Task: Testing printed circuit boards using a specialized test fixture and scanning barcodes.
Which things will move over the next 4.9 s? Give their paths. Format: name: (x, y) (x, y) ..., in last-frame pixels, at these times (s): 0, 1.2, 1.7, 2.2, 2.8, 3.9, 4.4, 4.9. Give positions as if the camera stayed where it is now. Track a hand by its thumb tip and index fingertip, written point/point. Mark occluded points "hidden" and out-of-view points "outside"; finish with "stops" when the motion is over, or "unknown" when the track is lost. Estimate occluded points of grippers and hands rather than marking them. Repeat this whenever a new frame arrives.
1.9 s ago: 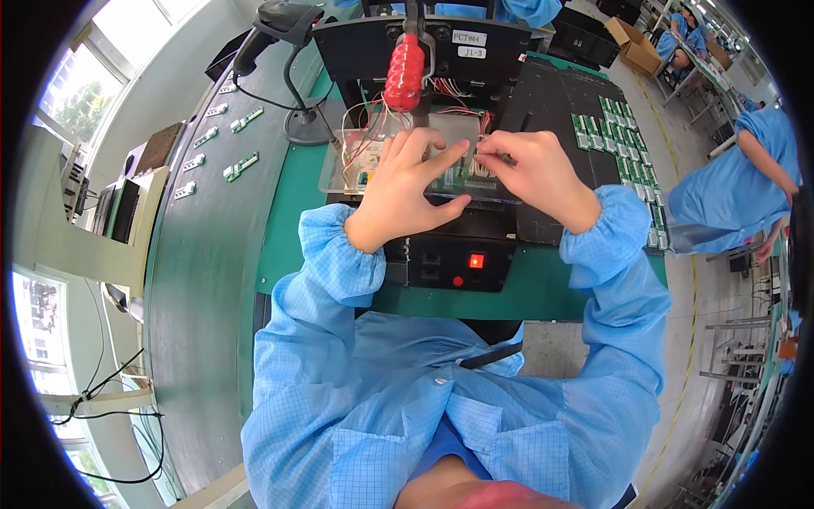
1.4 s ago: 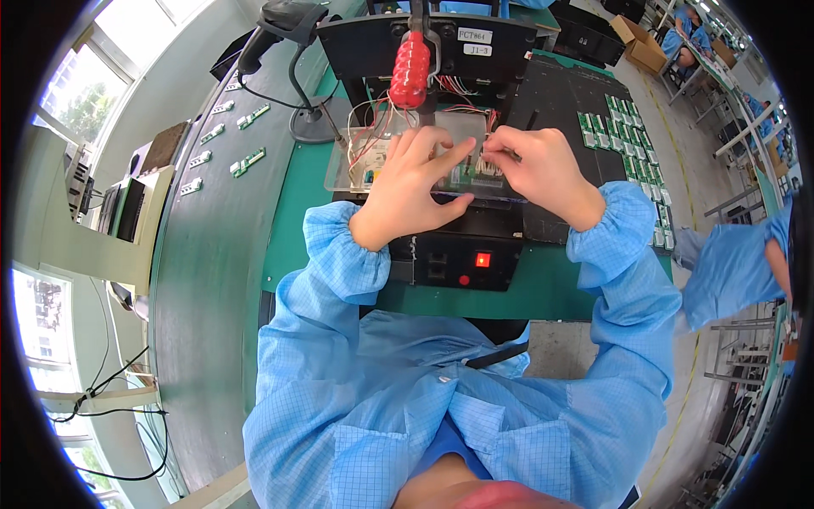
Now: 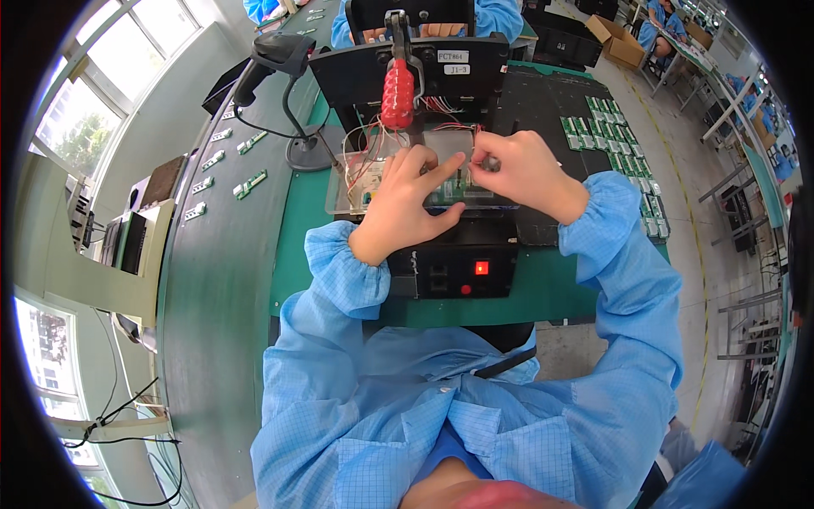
left hand: (454, 209)/(463, 158) (455, 208)/(463, 158) (455, 208)/(463, 157) (455, 209)/(462, 158) (456, 207)/(458, 142) (462, 206)/(456, 149) (462, 209)/(459, 157) (461, 208)/(453, 156)
right hand: (475, 166)/(482, 162) (477, 165)/(483, 161) (478, 164)/(484, 161) (476, 166)/(480, 160) (498, 165)/(501, 159) (476, 188)/(480, 158) (472, 170)/(476, 158) (462, 161)/(476, 163)

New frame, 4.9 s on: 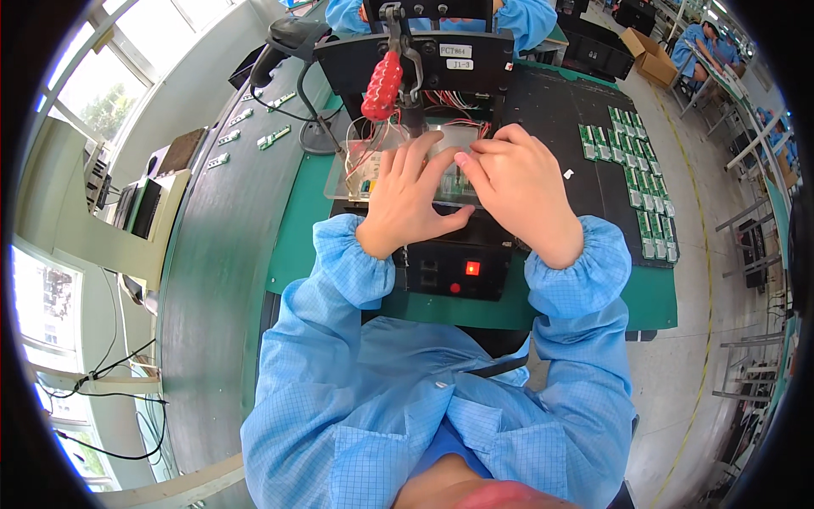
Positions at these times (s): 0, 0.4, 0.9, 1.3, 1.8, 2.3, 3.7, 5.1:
left hand: (461, 206)/(456, 152) (462, 206)/(460, 149) (463, 210)/(461, 153) (463, 208)/(459, 149) (462, 209)/(460, 150) (459, 206)/(460, 149) (444, 188)/(421, 139) (449, 189)/(442, 171)
right hand: (461, 158)/(478, 161) (472, 158)/(486, 167) (474, 155)/(488, 170) (472, 155)/(488, 168) (469, 155)/(488, 167) (469, 155)/(490, 168) (479, 155)/(488, 160) (626, 113)/(602, 125)

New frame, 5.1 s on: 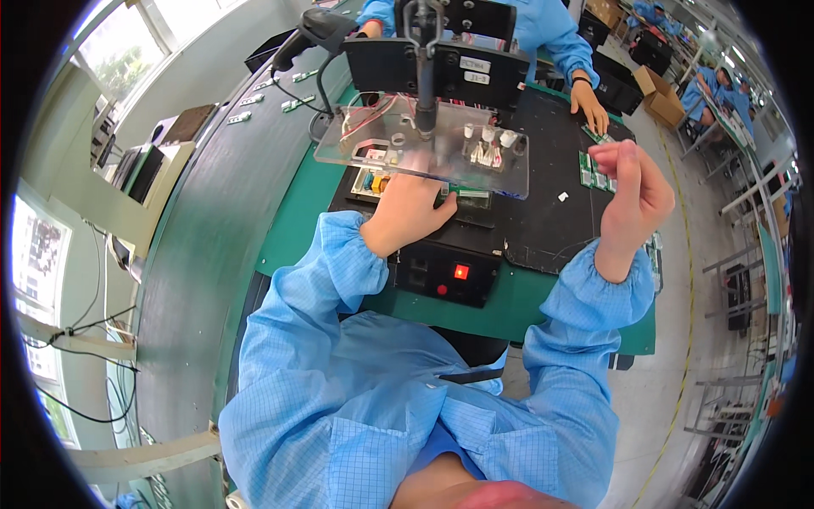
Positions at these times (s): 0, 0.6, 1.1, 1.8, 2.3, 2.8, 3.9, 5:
green circuit board: (458, 195) (275, 131) (308, 101) (343, 74) (339, 86) (336, 98) (347, 82) (253, 168)
left hand: (448, 195)/(443, 177) (291, 120)/(303, 117) (343, 65)/(357, 64) (340, 60)/(354, 66) (353, 53)/(372, 53) (346, 90)/(351, 93) (365, 70)/(371, 73) (281, 171)/(285, 159)
right hand: (624, 140)/(600, 149) (637, 148)/(608, 156) (632, 156)/(610, 167) (599, 153)/(584, 165) (593, 151)/(577, 163) (589, 151)/(576, 164) (568, 146)/(557, 159) (605, 148)/(593, 158)

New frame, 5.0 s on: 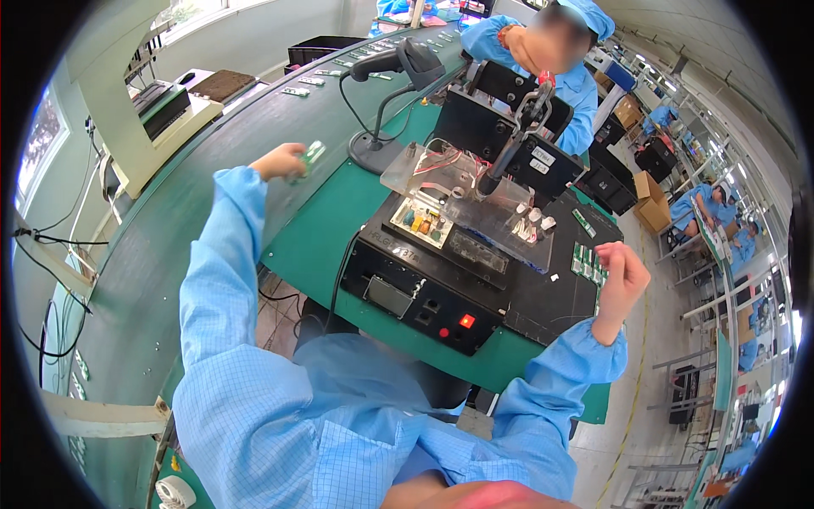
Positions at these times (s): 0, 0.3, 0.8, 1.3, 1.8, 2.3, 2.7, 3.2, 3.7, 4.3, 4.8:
green circuit board: (307, 160) (259, 180) (257, 173) stops
green circuit board: hidden hidden (603, 331) (570, 315) (548, 333) (537, 333) (471, 258) (476, 249) stops
left hand: (307, 171)/(313, 161) (230, 180)/(241, 173) (225, 157)/(235, 141) (320, 193)/(333, 181) (319, 197)/(329, 188) (328, 203)/(341, 193) (431, 296)/(455, 273) (448, 296)/(463, 261) (449, 297)/(465, 256) (462, 293)/(470, 246) (460, 294)/(470, 249)
right hand: (610, 247)/(599, 252) (612, 302)/(619, 290) (597, 336)/(600, 317) (575, 309)/(571, 298) (547, 347)/(553, 326) (537, 348)/(547, 332) (480, 280)/(478, 258) (460, 272)/(473, 247) (469, 287)/(488, 261) stops

